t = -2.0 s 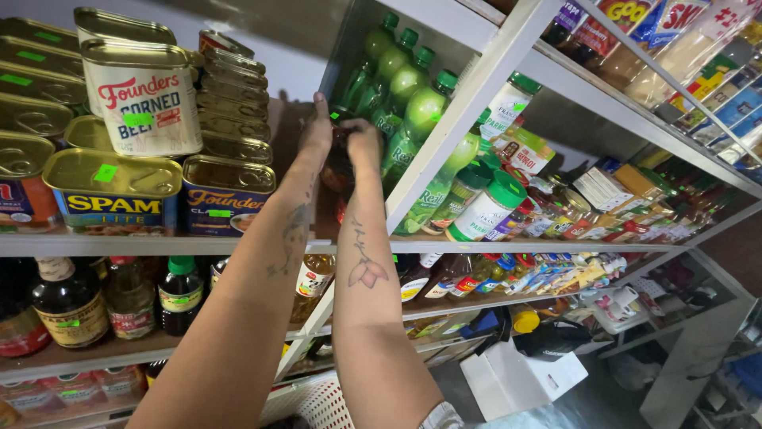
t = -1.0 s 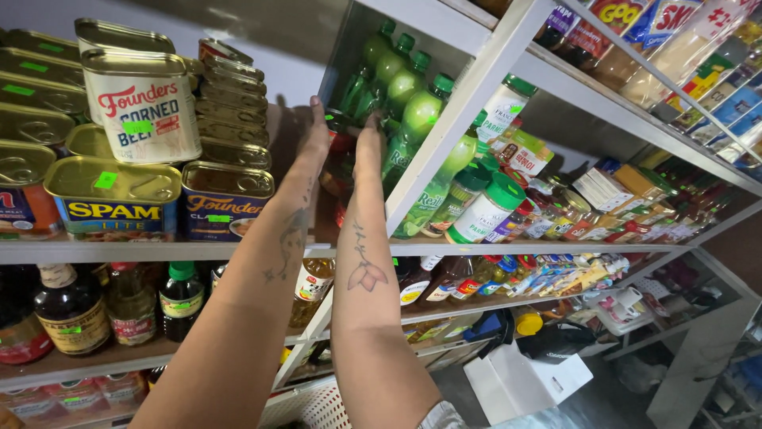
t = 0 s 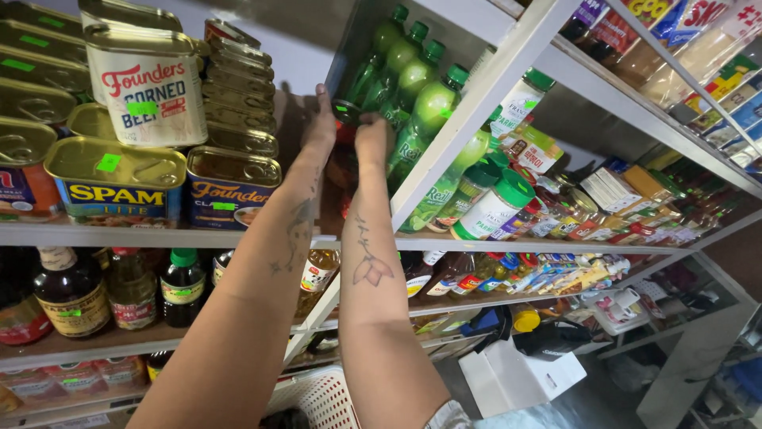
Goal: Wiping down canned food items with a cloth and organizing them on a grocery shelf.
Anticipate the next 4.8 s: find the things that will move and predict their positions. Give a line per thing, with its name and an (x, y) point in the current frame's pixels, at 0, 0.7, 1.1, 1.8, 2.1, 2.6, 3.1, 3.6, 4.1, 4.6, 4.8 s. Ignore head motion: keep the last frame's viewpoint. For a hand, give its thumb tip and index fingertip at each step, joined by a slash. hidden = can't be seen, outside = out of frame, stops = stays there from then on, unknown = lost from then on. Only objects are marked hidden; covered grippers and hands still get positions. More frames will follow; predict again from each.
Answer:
left hand: (320, 90)/(321, 113) (345, 121)/(317, 110) (339, 116)/(310, 106) (323, 109)/(320, 114) (317, 94)/(315, 113) (317, 81)/(334, 118) (320, 92)/(314, 103) (342, 103)/(324, 96) (248, 413)/(248, 400) outside outside
right hand: (368, 126)/(362, 119) (371, 121)/(369, 109) (370, 123)/(369, 109) (372, 119)/(361, 124) (379, 110)/(374, 110) (364, 114)/(362, 103) (339, 182)/(336, 182) (319, 194)/(319, 177) outside/(283, 427) outside/(288, 428) outside/(285, 403)

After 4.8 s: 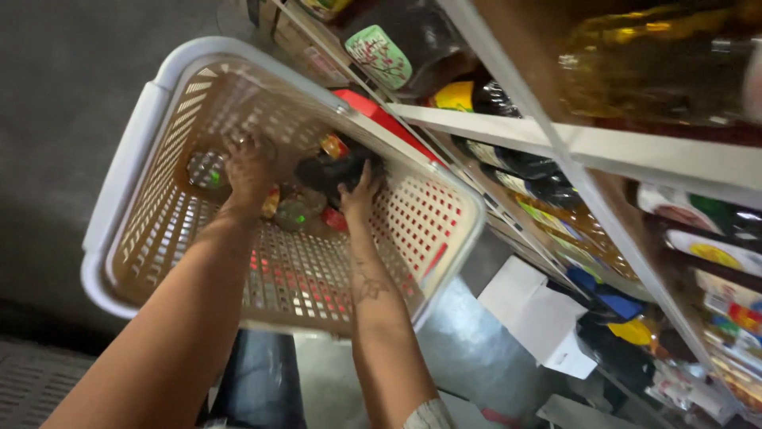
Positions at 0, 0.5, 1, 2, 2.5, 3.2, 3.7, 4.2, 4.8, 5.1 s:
red-labeled pull-tab can: (254, 145) (258, 142) (310, 203) hidden hidden outside hidden hidden hidden hidden
dark gray cloth: (335, 170) (338, 178) (418, 265) outside outside outside outside outside outside hidden
left hand: (268, 153)/(252, 128) (272, 157)/(265, 123) (286, 157)/(326, 163) unknown
right hand: (340, 180)/(371, 157) (357, 176)/(370, 181) (510, 315)/(512, 328) unknown

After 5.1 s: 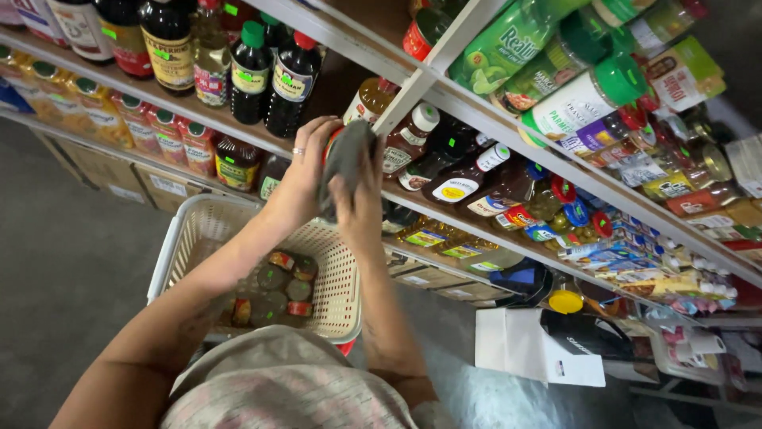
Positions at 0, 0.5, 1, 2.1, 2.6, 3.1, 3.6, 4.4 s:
red-labeled pull-tab can: (336, 145) (348, 158) (376, 184) (377, 179) (357, 175) (351, 162) (349, 159) (347, 156)
dark gray cloth: (349, 161) (371, 191) (397, 185) (382, 217) (381, 165) (381, 183) (365, 181) (355, 191)
left hand: (338, 177)/(337, 118) (383, 185)/(344, 133) (382, 230)/(387, 153) (380, 227)/(372, 147) (361, 212)/(367, 136) (362, 193)/(348, 127) (356, 189)/(348, 121) (352, 187)/(346, 118)
right hand: (331, 176)/(357, 139) (361, 200)/(372, 168) (409, 175)/(414, 164) (395, 187)/(377, 170) (373, 188)/(365, 170) (380, 199)/(366, 190) (367, 198)/(355, 189) (357, 216)/(351, 196)

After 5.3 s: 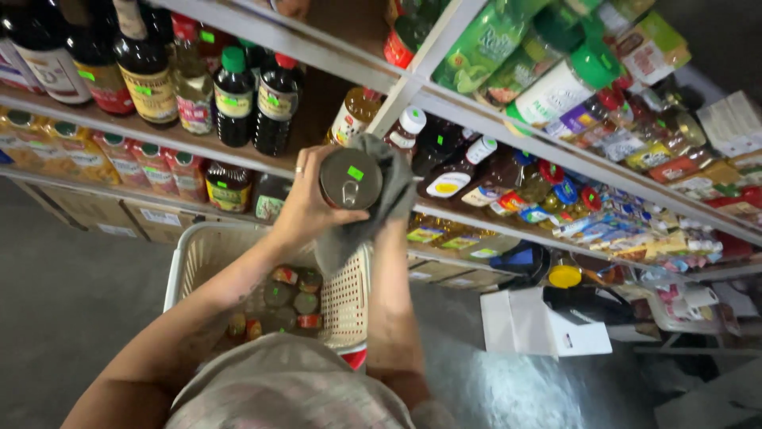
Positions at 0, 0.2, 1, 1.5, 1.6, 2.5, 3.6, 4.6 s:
red-labeled pull-tab can: (350, 180) (349, 185) (358, 185) (364, 185) (360, 182) (323, 149) (366, 169) (349, 167)
dark gray cloth: (379, 197) (364, 199) (336, 159) (393, 169) (403, 180) (326, 194) (375, 209) (364, 207)
left hand: (371, 223)/(339, 147) (363, 219)/(360, 145) (326, 175)/(338, 150) (375, 195)/(358, 159) (377, 218)/(354, 146) (334, 182)/(317, 118) (360, 218)/(360, 131) (358, 181)/(327, 103)
right hand: (357, 154)/(375, 137) (369, 160)/(366, 152) (344, 166)/(360, 149) (396, 143)/(389, 143) (424, 171)/(416, 152) (326, 205)/(326, 194) (410, 163)/(383, 151) (390, 157)/(367, 141)

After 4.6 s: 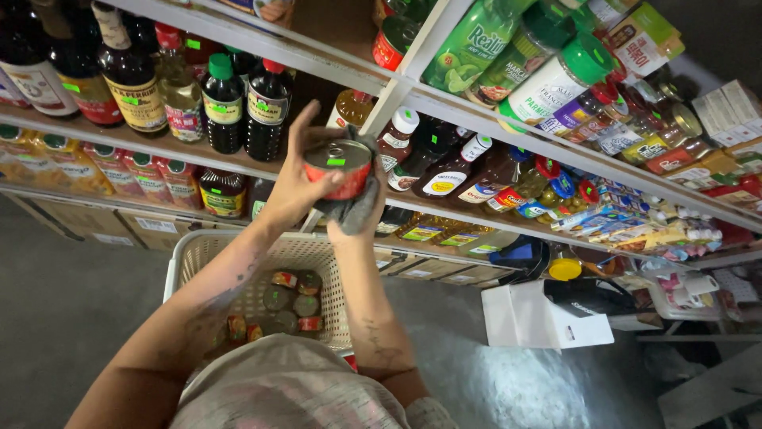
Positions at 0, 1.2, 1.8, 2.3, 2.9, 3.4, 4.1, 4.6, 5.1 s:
red-labeled pull-tab can: (338, 168) (342, 157) (334, 168) (336, 171) (329, 173) (344, 171) (344, 143) outside outside
dark gray cloth: (356, 207) (344, 216) (374, 161) (351, 177) (363, 156) (377, 166) (282, 228) stops
left hand: (348, 182)/(315, 104) (357, 201)/(338, 119) (348, 197)/(340, 130) (344, 190)/(344, 140) (349, 163)/(350, 152) (355, 164)/(355, 162) (351, 145)/(329, 110) outside outside
right hand: (380, 156)/(357, 141) (369, 174)/(349, 173) (355, 171)/(365, 178) (339, 187)/(343, 193) (338, 159)/(377, 142) (355, 151)/(407, 144) (351, 165)/(355, 140) outside outside

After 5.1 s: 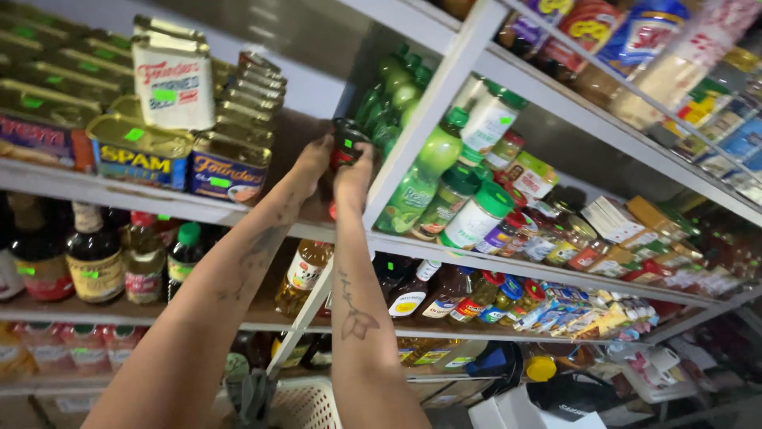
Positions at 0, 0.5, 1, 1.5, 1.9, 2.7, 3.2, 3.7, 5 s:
red-labeled pull-tab can: (346, 148) (354, 158) (352, 157) (363, 160) hidden hidden hidden hidden hidden
dark gray cloth: (251, 396) (251, 396) (251, 396) (251, 396) (251, 396) (243, 406) outside (270, 398) (345, 320)
red and orange labeled can: hidden hidden hidden hidden hidden hidden outside (224, 428) (274, 306)
left hand: (328, 136)/(331, 141) (334, 141)/(344, 157) (330, 118)/(348, 147) (362, 145)/(353, 141) (330, 209)/(342, 197) outside outside outside/(206, 404) (234, 289)/(273, 291)
right hand: (347, 171)/(355, 146) (356, 178)/(368, 160) (330, 180)/(346, 154) (383, 217)/(365, 204) (373, 284)/(363, 278) outside outside (299, 383)/(298, 390) (361, 309)/(371, 293)

